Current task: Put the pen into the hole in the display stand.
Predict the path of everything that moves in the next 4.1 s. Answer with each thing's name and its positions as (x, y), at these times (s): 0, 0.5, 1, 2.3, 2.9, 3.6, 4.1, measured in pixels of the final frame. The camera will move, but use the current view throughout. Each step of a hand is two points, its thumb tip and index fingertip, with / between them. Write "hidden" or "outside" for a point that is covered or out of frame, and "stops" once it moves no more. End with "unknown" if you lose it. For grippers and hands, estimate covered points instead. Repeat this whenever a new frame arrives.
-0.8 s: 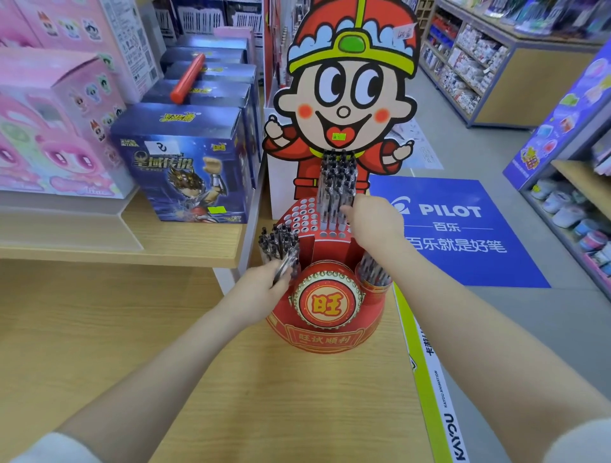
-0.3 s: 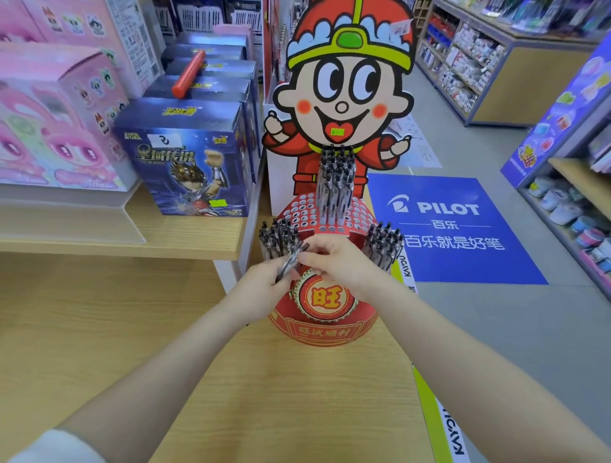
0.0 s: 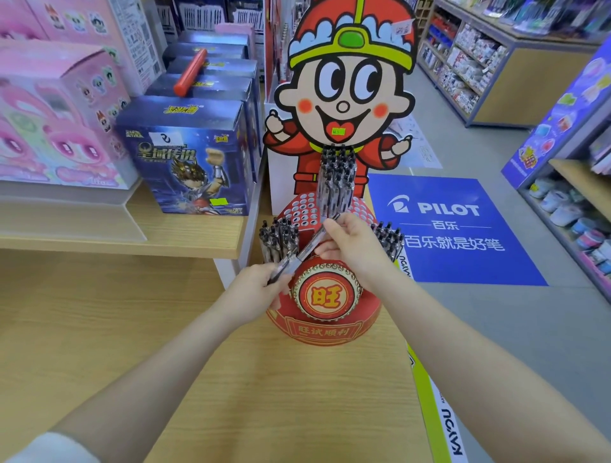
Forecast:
clear gel pen with black cap: (316, 241) (343, 200) (334, 204) hidden hidden hidden hidden
clear gel pen with black cap: (280, 271) (280, 260) (279, 257) (360, 205) (344, 205) (338, 207) hidden
left hand: (290, 273)/(285, 292) (289, 266)/(286, 267) (283, 261)/(278, 274) (286, 260)/(290, 260) (287, 260)/(288, 262) (286, 262)/(290, 263) (275, 268)/(271, 242)
right hand: (325, 219)/(325, 228) (349, 192)/(347, 178) (338, 198)/(340, 189) (362, 191)/(372, 200) (331, 198)/(348, 203) (340, 201)/(348, 206) (290, 250)/(283, 224)

